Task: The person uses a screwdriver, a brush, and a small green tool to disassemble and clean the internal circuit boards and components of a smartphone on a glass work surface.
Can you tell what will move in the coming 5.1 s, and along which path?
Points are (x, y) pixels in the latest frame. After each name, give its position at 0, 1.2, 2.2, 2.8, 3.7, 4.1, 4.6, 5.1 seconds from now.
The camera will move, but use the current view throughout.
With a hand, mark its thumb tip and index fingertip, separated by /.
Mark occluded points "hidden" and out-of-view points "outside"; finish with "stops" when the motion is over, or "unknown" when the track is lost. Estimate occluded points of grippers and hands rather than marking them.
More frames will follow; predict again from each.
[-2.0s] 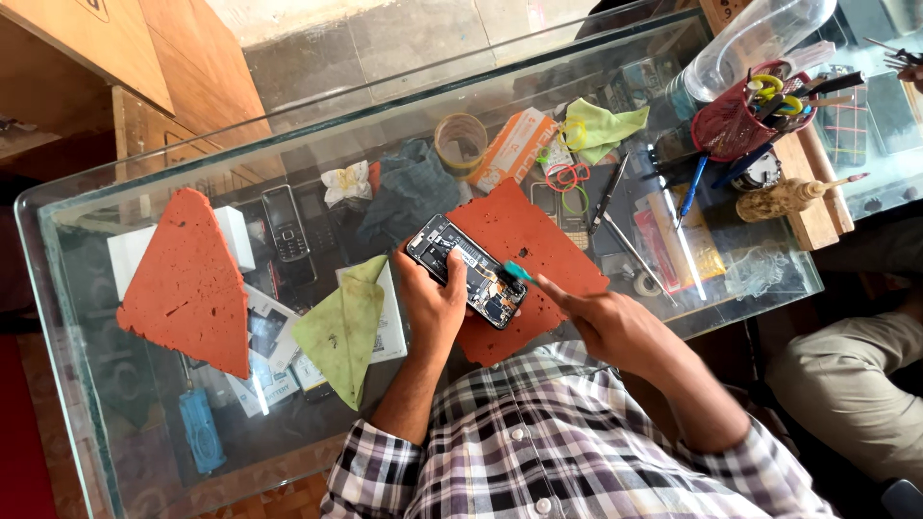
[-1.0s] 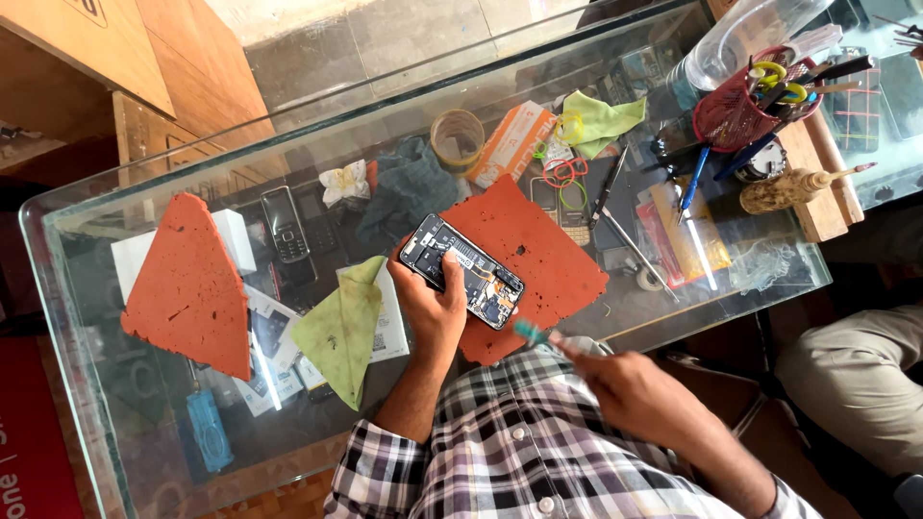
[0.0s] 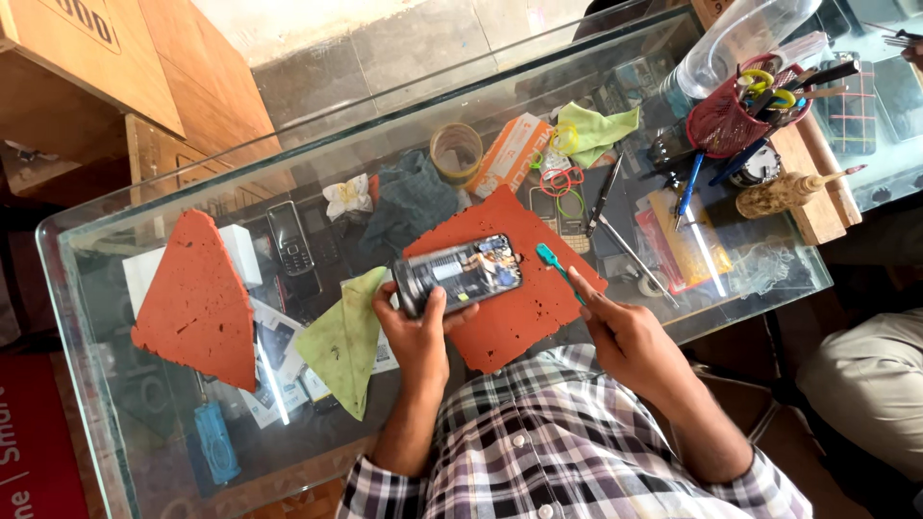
opened smartphone: (459, 275) (478, 298) (509, 300) (507, 298) (487, 283) (484, 281) (492, 287) (508, 290)
teal toothbrush: (571, 283) (585, 318) (561, 313) (592, 384) (573, 337) (563, 352) (669, 202) (660, 204)
left hand: (438, 289)/(405, 275) (452, 299)/(444, 287) (517, 304)/(489, 279) (512, 300)/(485, 273) (493, 285)/(460, 262) (488, 283)/(457, 263) (486, 306)/(478, 296) (502, 327)/(513, 317)
right hand: (586, 318)/(570, 266) (614, 356)/(569, 293) (586, 358)/(557, 293) (614, 409)/(582, 353) (594, 395)/(563, 358) (585, 384)/(557, 347) (668, 253)/(664, 206) (524, 334)/(523, 266)

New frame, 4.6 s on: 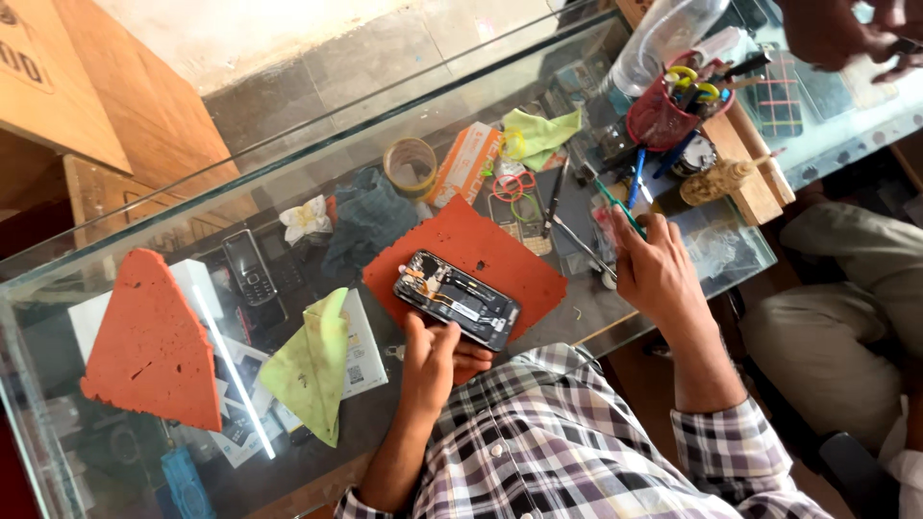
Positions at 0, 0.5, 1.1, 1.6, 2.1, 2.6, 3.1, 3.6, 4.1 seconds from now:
opened smartphone: (457, 300) (472, 303) (479, 286) (483, 288) (477, 297) (482, 298) (477, 299) stops
teal toothbrush: (619, 206) (609, 209) (609, 209) (611, 187) (534, 290) (577, 308) (504, 347) (456, 321) (486, 306)
left hand: (452, 320)/(444, 310) (468, 339)/(480, 328) (469, 324)/(425, 262) (477, 328)/(439, 270) (479, 337)/(456, 296) (477, 339)/(456, 296) (462, 356)/(402, 275) (460, 359)/(392, 275) (461, 361)/(386, 275)
right hand: (623, 255)/(615, 210) (490, 345)/(483, 278) (527, 287)/(527, 243) (612, 217)/(619, 201) (556, 314)/(533, 272) (592, 352)/(572, 300) (536, 382)/(497, 338) (486, 354)/(449, 312) (499, 337)/(475, 295)

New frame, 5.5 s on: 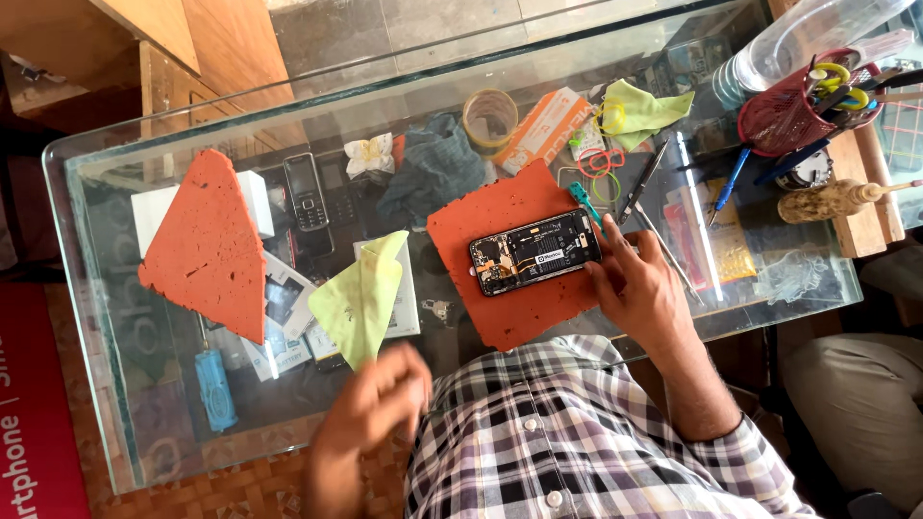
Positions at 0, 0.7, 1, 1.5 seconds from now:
teal toothbrush: (606, 228) (634, 196) (641, 189) (641, 189)
left hand: (416, 395)/(418, 396) (448, 342)/(437, 281) (452, 334)/(444, 279) (467, 355)/(437, 294)
right hand: (592, 270)/(605, 219) (616, 246)/(633, 210) (601, 398)/(595, 396) (501, 354)/(493, 305)

